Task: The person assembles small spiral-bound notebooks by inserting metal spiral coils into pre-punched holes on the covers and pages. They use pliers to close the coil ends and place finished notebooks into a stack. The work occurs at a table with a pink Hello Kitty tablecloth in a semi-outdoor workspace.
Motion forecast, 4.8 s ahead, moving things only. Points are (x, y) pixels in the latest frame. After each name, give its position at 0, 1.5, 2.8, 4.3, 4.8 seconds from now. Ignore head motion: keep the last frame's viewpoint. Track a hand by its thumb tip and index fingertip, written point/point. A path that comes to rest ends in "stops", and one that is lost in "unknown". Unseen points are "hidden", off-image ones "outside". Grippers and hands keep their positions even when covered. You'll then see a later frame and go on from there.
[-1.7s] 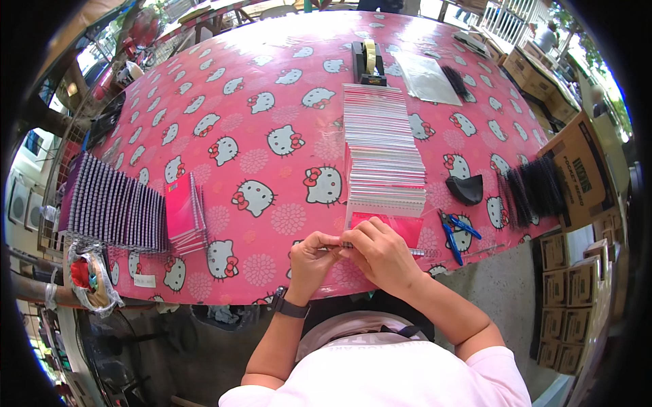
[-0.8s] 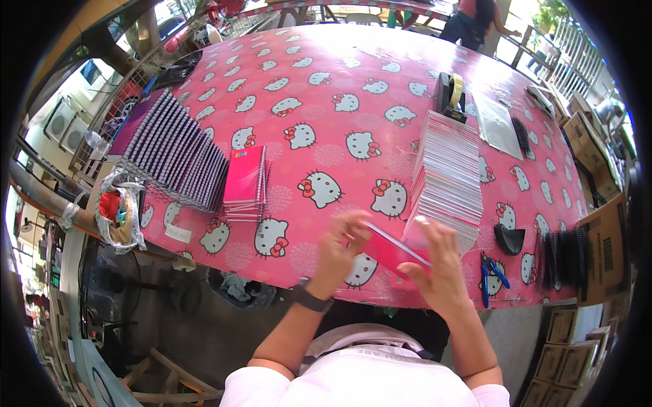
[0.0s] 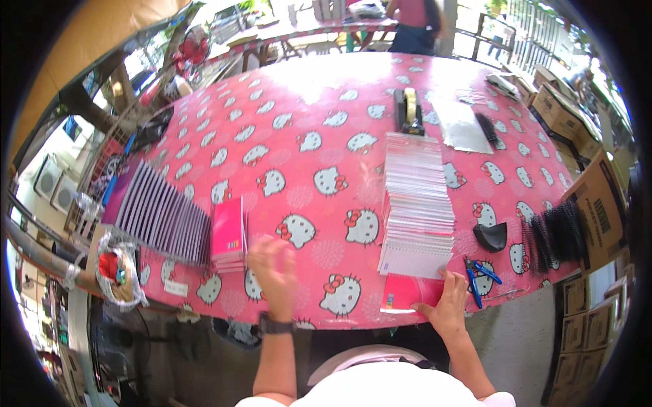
pink spiral notebook: (412, 294) (412, 255) (401, 273) (409, 269) (432, 274)
left hand: (291, 253)/(282, 244) (401, 265)/(402, 230) (390, 276)/(384, 253) (402, 271)/(408, 259) (410, 274)/(418, 264)
right hand: (416, 306)/(442, 272) (423, 255)/(431, 244) (414, 269)/(415, 263) (524, 244)/(539, 228) (449, 285)/(449, 274)

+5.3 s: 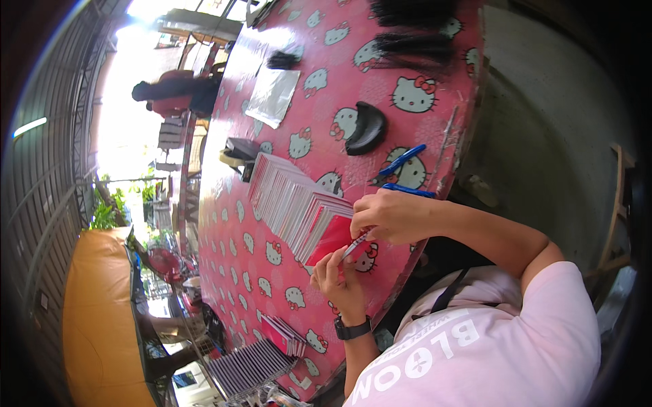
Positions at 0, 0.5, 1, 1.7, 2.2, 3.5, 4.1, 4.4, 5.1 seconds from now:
pink spiral notebook: (350, 248) (340, 251) (341, 253) (341, 259) (346, 257) (371, 274) (362, 276) (357, 266) (331, 271)
black curved rubber tool: (367, 129) (367, 129) (367, 129) (367, 129) (364, 130) (385, 263) (361, 238) (337, 256) (348, 198)
black spiral coil: (362, 237) hidden hidden hidden (398, 228) hidden (388, 252) (373, 252) (342, 252)
left hand: (349, 254)/(344, 248) (338, 257)/(331, 253) (340, 259)/(334, 256) (347, 260)/(342, 254) (374, 247)/(363, 240) (379, 271)/(353, 261) (377, 277)/(355, 269) (370, 259)/(357, 252) (336, 272)/(322, 274)
right hand: (373, 242)/(363, 238) (356, 241)/(347, 238) (357, 245)/(347, 240) (360, 256)/(345, 245) (358, 144)/(348, 101) (385, 273)/(377, 259) (374, 249)/(364, 239) (349, 265)/(335, 254) (362, 208)/(347, 191)

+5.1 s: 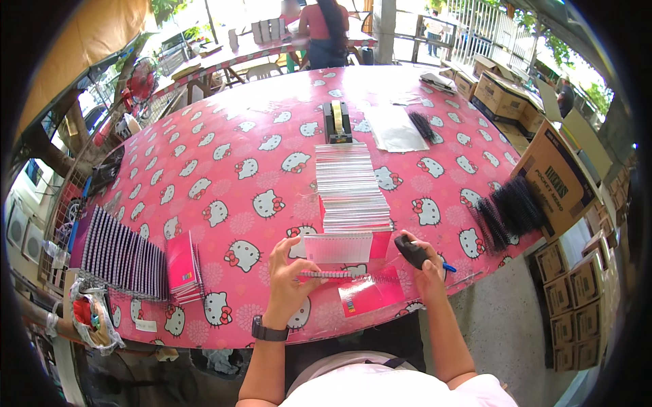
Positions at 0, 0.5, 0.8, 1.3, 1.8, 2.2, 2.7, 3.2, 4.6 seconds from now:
pink spiral notebook: (324, 276) (301, 265) (350, 332) (357, 318) (343, 263) (334, 283) (335, 306) (339, 305) (330, 277)
black curved rubber tool: (412, 251) (397, 264) (392, 263) (405, 263) (449, 254) (465, 245) (365, 304) (359, 289) (449, 234)
black spiral coil: (351, 273) (323, 256) (369, 314) (376, 304) (370, 273) (370, 295) (356, 301) (342, 306) (330, 274)
left hand: (326, 280)/(316, 270) (302, 275)/(291, 266) (359, 321)/(356, 310) (367, 310)/(364, 299) (344, 271)/(345, 259) (332, 288)/(336, 279) (331, 308)/(333, 298) (324, 302)/(319, 288) (314, 278)/(313, 268)
right hand: (425, 267)/(406, 246) (399, 275)/(397, 251) (394, 274)/(394, 251) (415, 272)/(401, 252) (463, 270)/(444, 245) (483, 262)/(458, 236) (374, 322)/(359, 304) (361, 301)/(354, 291) (379, 271)/(384, 256)

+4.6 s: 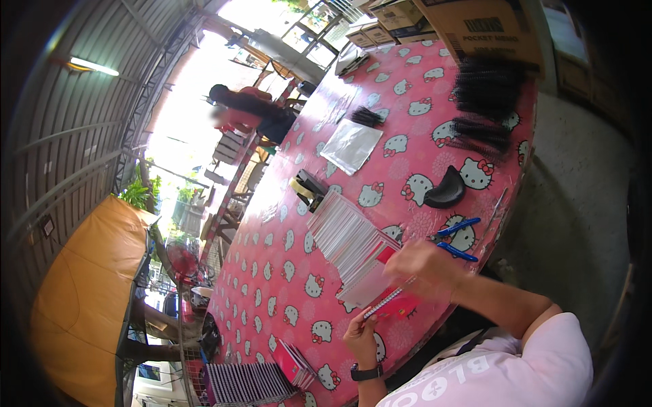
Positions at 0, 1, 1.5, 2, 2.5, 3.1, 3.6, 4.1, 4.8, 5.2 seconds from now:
pink spiral notebook: (385, 304) (378, 306) (379, 305) (375, 308) (371, 309) (312, 334) (288, 365) stops
pink spiral notebook: (367, 282) (367, 282) (367, 282) (367, 282) (367, 282) (367, 282) (367, 282) (367, 282) (380, 309) (374, 306)
pink notebook cover: (405, 296) (405, 296) (405, 296) (405, 296) (405, 296) (405, 296) (416, 283) (429, 293) (396, 308) hidden
black spiral coil: (383, 302) (386, 300) (381, 305) (375, 305) (371, 303) (317, 324) (299, 353) (292, 356) stops
left hand: (373, 315)/(367, 308) (365, 316)/(361, 313) (376, 313)/(372, 311) (371, 312)/(368, 309) (370, 308)/(364, 313) (312, 333)/(312, 329) (278, 339)/(273, 334) (332, 317)/(306, 308) (375, 311)/(374, 303) (378, 314)/(366, 307)
right hand: (398, 283)/(393, 270) (370, 319)/(366, 308) (375, 319)/(370, 308) (370, 317)/(368, 306) (363, 313)/(364, 303) (375, 300)/(364, 286) (424, 304)/(406, 292) (435, 300)/(414, 274) (403, 300)/(385, 291) (393, 298)/(388, 285)

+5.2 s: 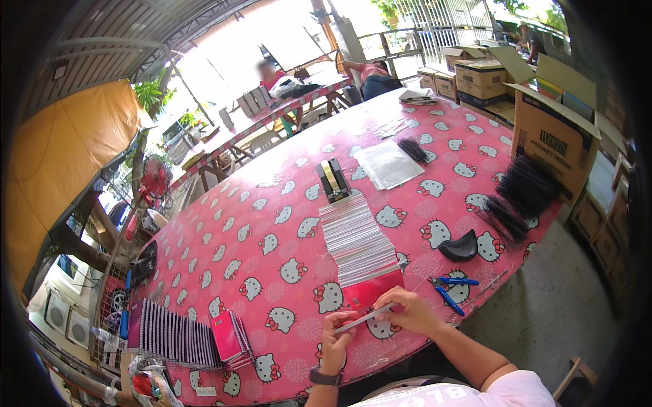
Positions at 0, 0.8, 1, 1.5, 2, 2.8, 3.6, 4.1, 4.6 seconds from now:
pink spiral notebook: (364, 318) (380, 307) (383, 309) (376, 312) (373, 314) (379, 317) (362, 320) (366, 317) (366, 326)
black curved rubber tool: (459, 247) (459, 247) (459, 247) (459, 247) (459, 247) (459, 247) (458, 245) (434, 277) (400, 322)
black spiral coil: hidden hidden (502, 218) (488, 209) (419, 302) (411, 313) (422, 319) (421, 321) hidden
left hand: (352, 327)/(344, 316) (358, 325)/(364, 311) (362, 323)/(370, 311) (381, 320)/(382, 311) (381, 322)/(380, 314) (384, 323)/(378, 317) (402, 332)/(398, 320) (397, 328)/(390, 316) (382, 336)/(378, 330)
right hand: (378, 318)/(379, 304) (415, 270)/(416, 265) (484, 220)/(489, 214) (481, 211)/(481, 193) (413, 311)/(406, 303) (408, 320)/(399, 309) (453, 250)/(475, 224) (430, 292)/(429, 269) (410, 334)/(393, 322)

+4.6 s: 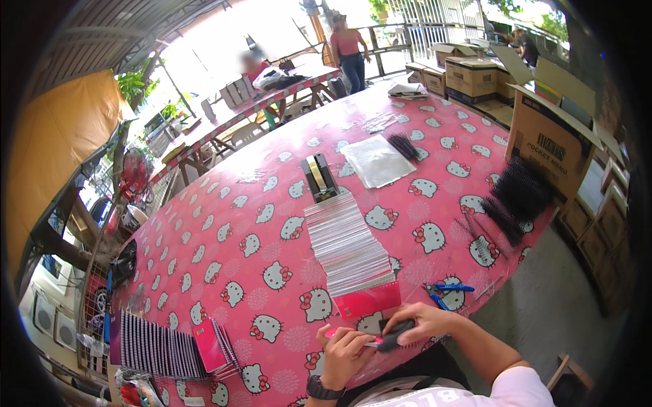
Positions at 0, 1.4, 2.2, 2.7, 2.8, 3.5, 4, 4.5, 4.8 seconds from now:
pink spiral notebook: (359, 339) (360, 342) (364, 344) (367, 337) (366, 334) (367, 338) (359, 334) (361, 338) (364, 354)
black curved rubber tool: (395, 335) (375, 343) (367, 334) (382, 312) (410, 269) (437, 261) stops
black spiral coil: hidden (398, 350) (380, 347) (371, 337) (368, 333) (368, 327) (356, 329) (362, 330) (372, 348)
left hand: (374, 346)/(370, 340) (343, 346)/(340, 335) (343, 345)/(338, 332) (344, 346)/(340, 338) (341, 346)/(338, 337) (350, 333)/(345, 328) (348, 334)/(342, 330) (345, 333)/(341, 329) (346, 338)/(342, 335)
right hand: (405, 347)/(386, 332) (378, 352)/(365, 340) (367, 346)/(358, 333) (384, 323)/(375, 302) (413, 281)/(408, 265) (356, 337)/(354, 321) (349, 340)/(351, 325) (346, 340)/(351, 326) (347, 345)/(354, 332)

